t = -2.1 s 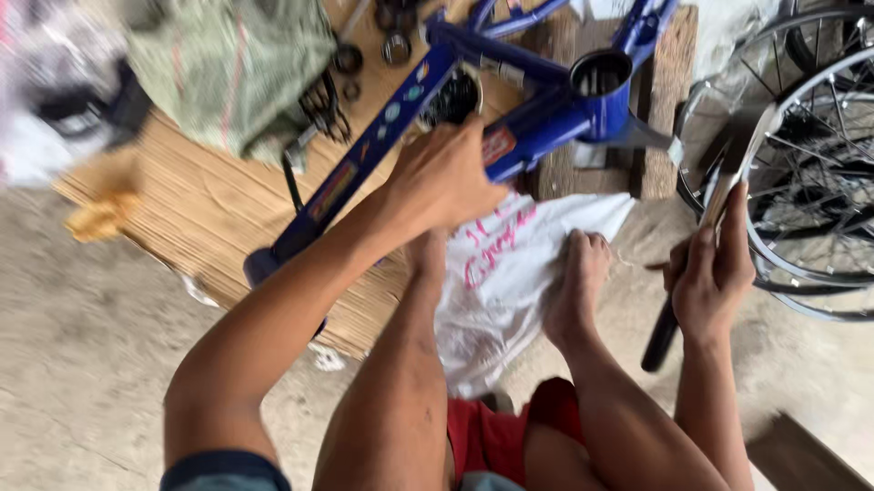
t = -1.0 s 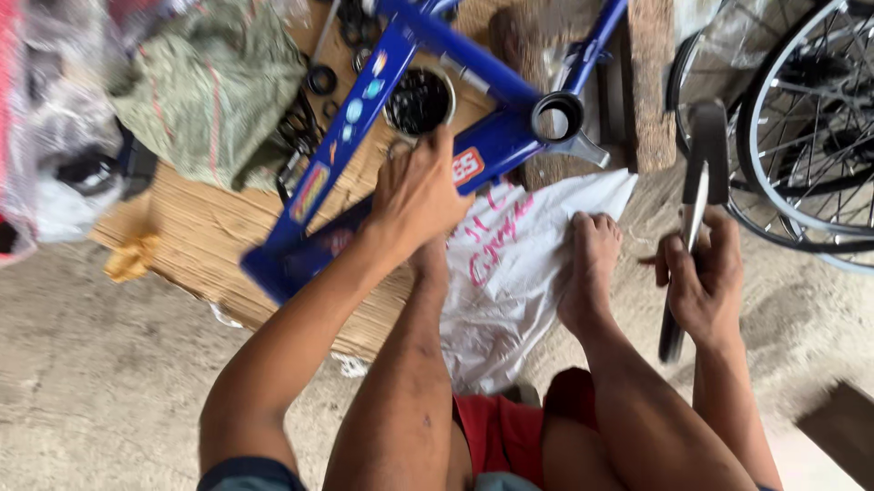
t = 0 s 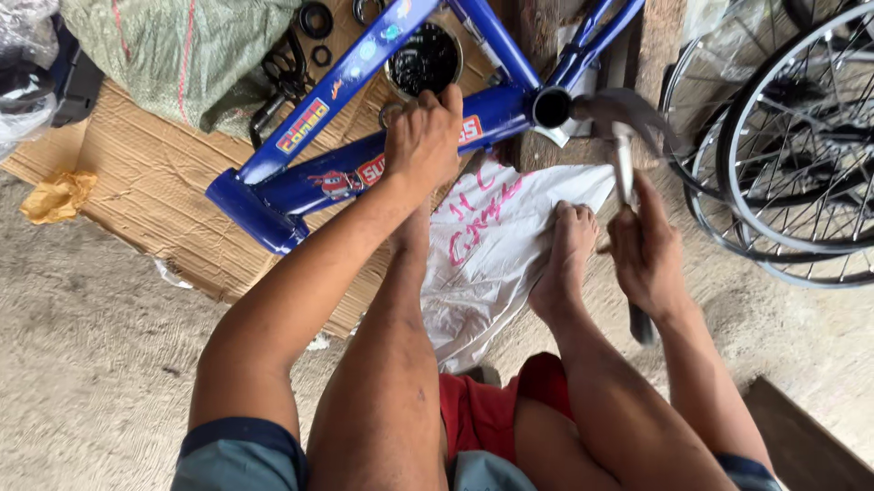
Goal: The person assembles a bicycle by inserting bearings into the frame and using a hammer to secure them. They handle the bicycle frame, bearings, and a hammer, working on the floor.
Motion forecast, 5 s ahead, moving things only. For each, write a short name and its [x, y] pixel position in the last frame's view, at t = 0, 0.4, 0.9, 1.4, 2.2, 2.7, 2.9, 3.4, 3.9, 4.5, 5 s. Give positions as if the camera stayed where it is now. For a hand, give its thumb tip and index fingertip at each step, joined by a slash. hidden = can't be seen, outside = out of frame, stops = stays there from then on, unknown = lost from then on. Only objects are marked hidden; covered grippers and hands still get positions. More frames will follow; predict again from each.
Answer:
blue bicycle frame: [444, 89] [450, 78] [450, 83] [449, 95] [460, 67] [454, 74] [458, 78] [459, 76] [461, 82] [445, 105] [461, 77]
claw hammer: [627, 191] [607, 187] [685, 185] [692, 226] [616, 166] [689, 138] [604, 149] [643, 175] [625, 178] [699, 174] [591, 155]
left hand: [442, 140]/[442, 105] [449, 130]/[449, 95] [452, 121]/[453, 79] [452, 121]/[451, 80] [455, 120]/[457, 68] [465, 108]/[464, 61] [460, 121]/[460, 85] [462, 110]/[467, 76] [459, 120]/[464, 81] [458, 120]/[461, 79] [460, 122]/[460, 68]
right hand: [632, 221]/[643, 181] [621, 233]/[631, 179] [658, 225]/[632, 206] [654, 232]/[686, 190] [629, 194]/[639, 151] [657, 179]/[655, 170] [642, 176]/[632, 168] [643, 180]/[667, 129] [614, 216]/[624, 181] [645, 197]/[663, 152] [608, 186]/[611, 133]

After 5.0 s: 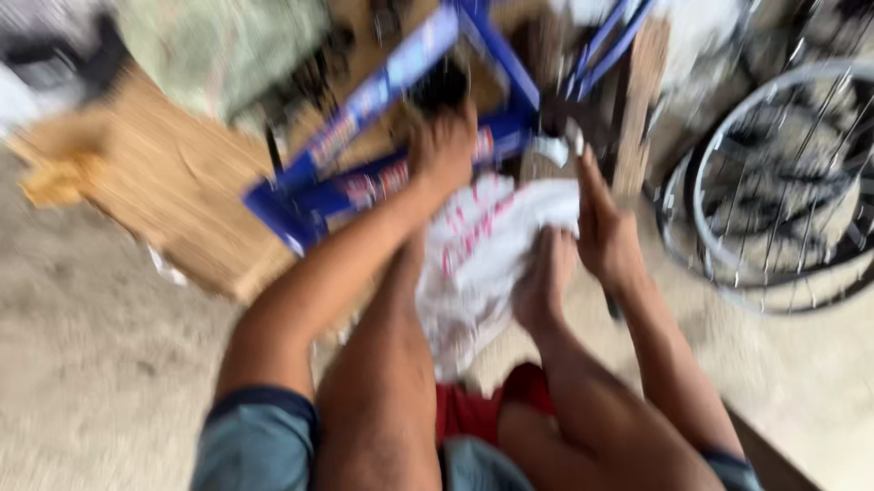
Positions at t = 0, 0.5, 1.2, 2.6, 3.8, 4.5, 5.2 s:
blue bicycle frame: [464, 102] [502, 81] [597, 234] [544, 147] [512, 135] [536, 119] [243, 137]
claw hammer: [584, 177] [630, 300] hidden [593, 337] stops
left hand: [460, 143]/[464, 95] [477, 159]/[463, 110] [451, 375]/[454, 310] [470, 178]/[496, 154] [450, 114]/[467, 94] [592, 121]/[569, 97] [61, 257]/outside
right hand: [595, 209]/[601, 162] [597, 312]/[610, 281] [569, 282]/[579, 261] [617, 191]/[612, 182] [601, 261]/[600, 226] [542, 166]/[557, 143] [508, 256]/[502, 237]

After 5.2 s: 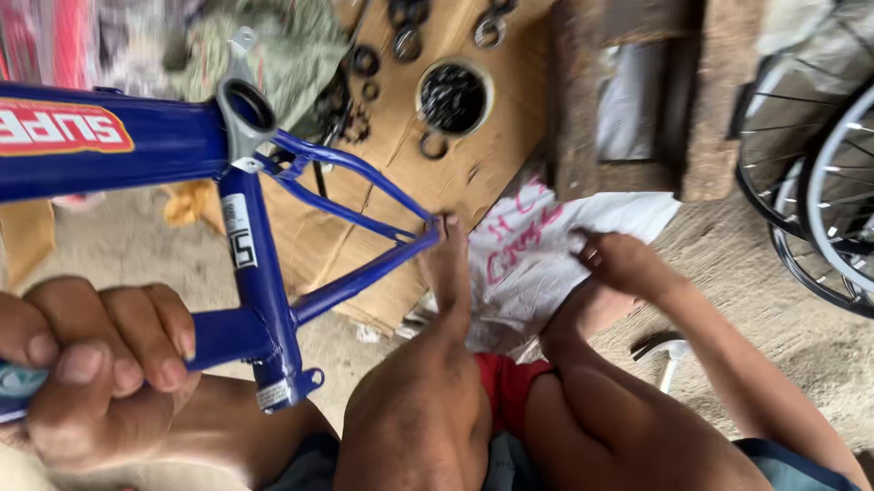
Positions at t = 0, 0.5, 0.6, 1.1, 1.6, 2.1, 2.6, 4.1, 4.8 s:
blue bicycle frame: [239, 218] [213, 294] [219, 308] [175, 330] [194, 312] [194, 224] [459, 195] [597, 175] [633, 99]
black crank with chainring: [339, 120] [339, 120] [339, 120] [339, 120] [341, 204] [624, 262] [764, 339] [631, 167] [676, 154]
left hand: [94, 353]/[40, 341] [222, 338]/[192, 337] [227, 342]/[201, 339] [224, 358]/[200, 359] [233, 354]/[208, 354] [282, 317]/[242, 302] [452, 130]/[409, 89] [638, 231]/[603, 189] [614, 151]/[575, 110]
right hand: [579, 257]/[575, 234] [553, 236]/[550, 216] [521, 222]/[523, 218] [411, 96]/[372, 67] [405, 179]/[396, 180] [632, 276]/[635, 276] [737, 378]/[771, 359] [666, 172]/[631, 195] [682, 205]/[686, 149]

